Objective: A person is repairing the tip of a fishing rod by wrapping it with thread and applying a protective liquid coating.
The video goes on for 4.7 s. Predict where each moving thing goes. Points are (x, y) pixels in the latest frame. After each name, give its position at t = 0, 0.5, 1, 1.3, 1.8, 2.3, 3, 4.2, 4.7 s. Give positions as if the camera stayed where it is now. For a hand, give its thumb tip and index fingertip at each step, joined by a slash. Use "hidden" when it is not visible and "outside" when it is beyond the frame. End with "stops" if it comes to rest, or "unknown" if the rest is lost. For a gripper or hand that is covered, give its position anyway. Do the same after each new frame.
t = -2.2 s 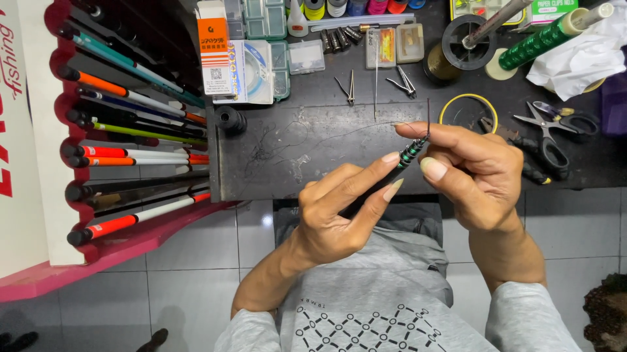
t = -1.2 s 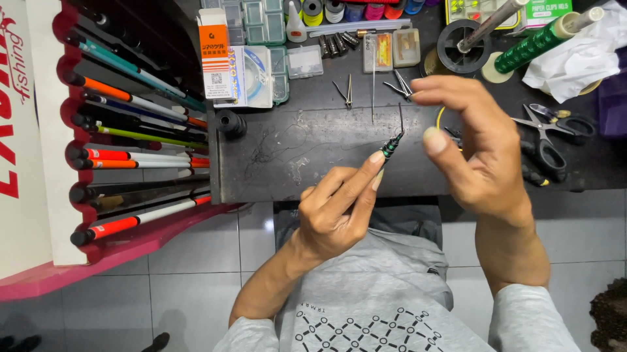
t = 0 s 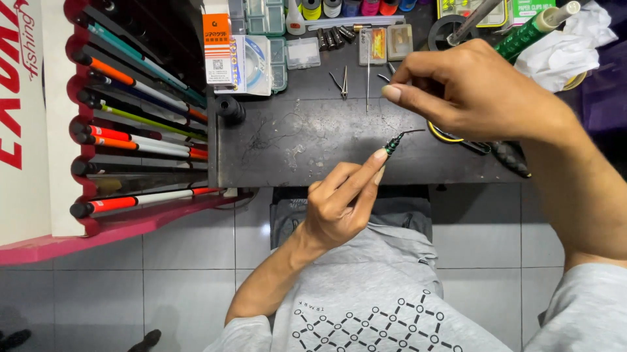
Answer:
black fishing rod with green bands: (385, 154) (347, 131) (329, 118) (347, 118) (360, 116) (363, 115) (363, 122) (360, 128) (356, 129)
left hand: (376, 170)/(379, 154) (342, 151)/(344, 133) (328, 136)/(325, 118) (344, 137)/(341, 116) (357, 137)/(356, 113) (358, 135)/(362, 111) (362, 145)/(358, 121) (358, 152)/(354, 120) (350, 152)/(349, 111)
right hand: (391, 95)/(403, 99) (482, 124)/(479, 132) (559, 129)/(550, 141) (504, 101)/(500, 92) (392, 129)/(375, 112) (383, 141)/(378, 137) (391, 141)/(389, 133) (414, 134)/(415, 131) (432, 134)/(433, 134)

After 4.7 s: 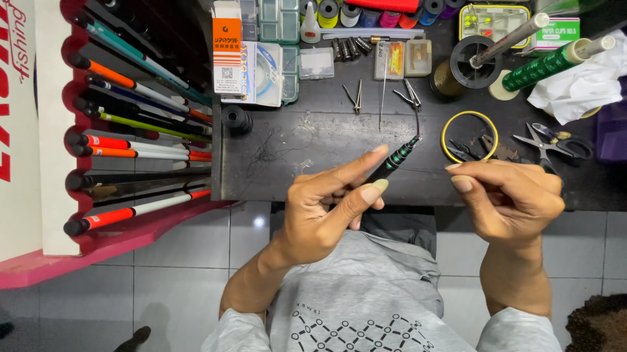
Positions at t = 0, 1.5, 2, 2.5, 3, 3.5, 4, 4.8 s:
black fishing rod with green bands: (384, 169) (392, 167) (400, 170) (406, 170) (407, 171) (415, 170) (415, 170) (426, 171)
left hand: (375, 194)/(377, 149) (389, 185)/(388, 179) (403, 191)/(389, 183) (402, 190)/(396, 184) (412, 193)/(400, 179) (418, 191)/(411, 179) (421, 189)/(404, 180) (427, 188)/(416, 183)

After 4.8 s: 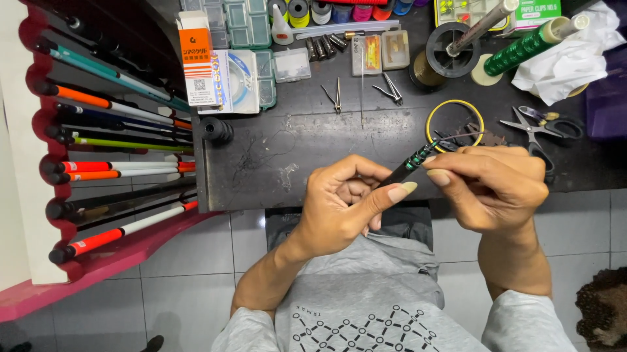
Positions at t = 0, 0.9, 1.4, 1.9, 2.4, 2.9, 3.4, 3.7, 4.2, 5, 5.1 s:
black fishing rod with green bands: (400, 173) (399, 155) (408, 148) (407, 151) (407, 154) (405, 148) (420, 147) (425, 144) (412, 134) (369, 145) (368, 147)
left hand: (401, 191)/(391, 186) (407, 174)/(389, 163) (402, 163)/(402, 161) (406, 166)/(399, 164) (416, 166)/(403, 140) (412, 154)/(397, 132) (416, 154)/(416, 135) (416, 155)/(424, 136) (393, 148)/(408, 135) (364, 161)/(366, 147) (364, 163)/(366, 149)
right hand: (435, 167)/(434, 162) (449, 151)/(445, 146) (447, 147)/(442, 141) (442, 145)/(439, 140) (439, 145)/(440, 141) (441, 143)/(440, 139) (441, 143)/(440, 143) (442, 144)/(440, 144) (447, 143)/(443, 125) (518, 53)/(570, 30) (510, 45)/(558, 31)

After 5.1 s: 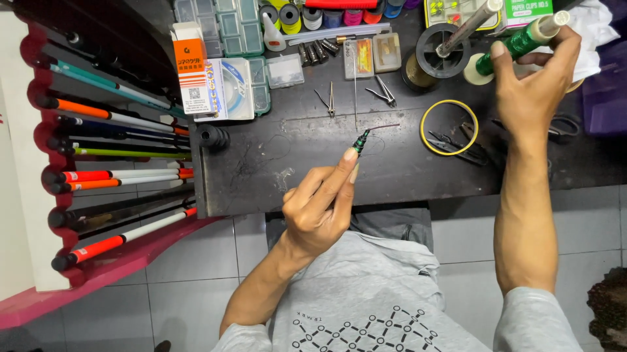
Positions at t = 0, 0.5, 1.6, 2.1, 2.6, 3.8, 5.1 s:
black fishing rod with green bands: (354, 153) (345, 154) (348, 164) (353, 161) (355, 163) (358, 172) (370, 169)
green thread spool on a stand: (511, 48) (520, 38) (507, 46) stops
left hand: (351, 168)/(351, 155) (342, 168)/(340, 155) (345, 180)/(346, 163) (346, 177)/(350, 162) (349, 178)/(353, 163) (363, 183)/(350, 174) (370, 180)/(373, 171)
right hand: (498, 47)/(544, 32) (511, 44)/(541, 24) (395, 158)/(358, 141) (382, 150)/(371, 150) (395, 162)/(391, 128) (418, 168)/(407, 111) (418, 169)/(405, 111)

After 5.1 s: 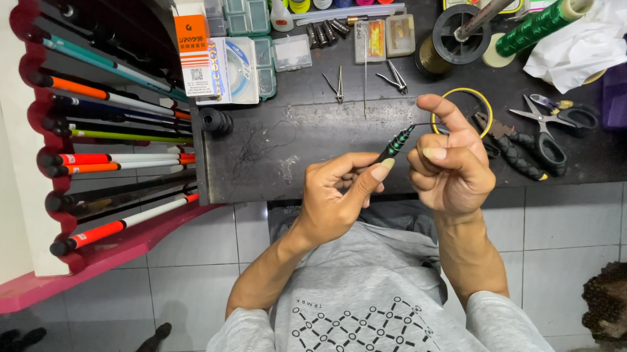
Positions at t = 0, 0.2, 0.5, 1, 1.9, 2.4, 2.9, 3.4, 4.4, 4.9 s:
black fishing rod with green bands: (384, 157) (384, 160) (382, 159) (378, 151) (349, 149) (361, 153) (357, 149) (360, 154) stops
silver nail clipper: (336, 85) (336, 85) (336, 85) (336, 85) (336, 85) (328, 81) (402, 143) (412, 157) (411, 156) (407, 157)
left hand: (384, 169)/(387, 160) (394, 171)/(392, 149) (406, 164)/(402, 144) (404, 147)/(405, 141) (374, 142)/(375, 146) (387, 149)/(384, 157) (383, 144)/(383, 144) (380, 146)/(378, 136) stops
right hand: (434, 159)/(422, 97) (432, 156)/(423, 97) (432, 148)/(418, 93) (430, 135)/(409, 89) (389, 108)/(390, 100) (327, 86)/(341, 77) (407, 124)/(405, 128) (411, 177)/(448, 158) (407, 180)/(446, 160) (403, 185)/(444, 162)

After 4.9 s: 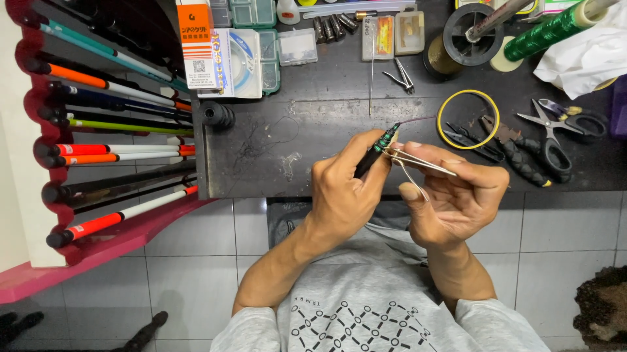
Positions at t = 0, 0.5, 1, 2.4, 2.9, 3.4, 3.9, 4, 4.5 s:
black fishing rod with green bands: (369, 158) (370, 159) (367, 157) (305, 180) (329, 154) (337, 108) (362, 54) (364, 46) (370, 16)
silver nail clipper: (415, 163) (416, 167) (439, 166) hidden hidden hidden hidden hidden hidden
left hand: (389, 150)/(385, 138) (388, 151)/(386, 137) (387, 149)/(383, 141) (338, 167)/(343, 171) (360, 142)/(365, 148) (382, 101)/(380, 102) (406, 60)/(366, 50) (405, 51)/(359, 45) (394, 35)/(372, 47)
right hand: (409, 190)/(453, 168) (409, 191)/(454, 175) (432, 187)/(478, 171) (375, 141)/(341, 120) (392, 138)/(358, 119) (419, 98)/(418, 107) (484, 34)/(482, 46) (490, 23)/(486, 37) (500, 5)/(495, 19)

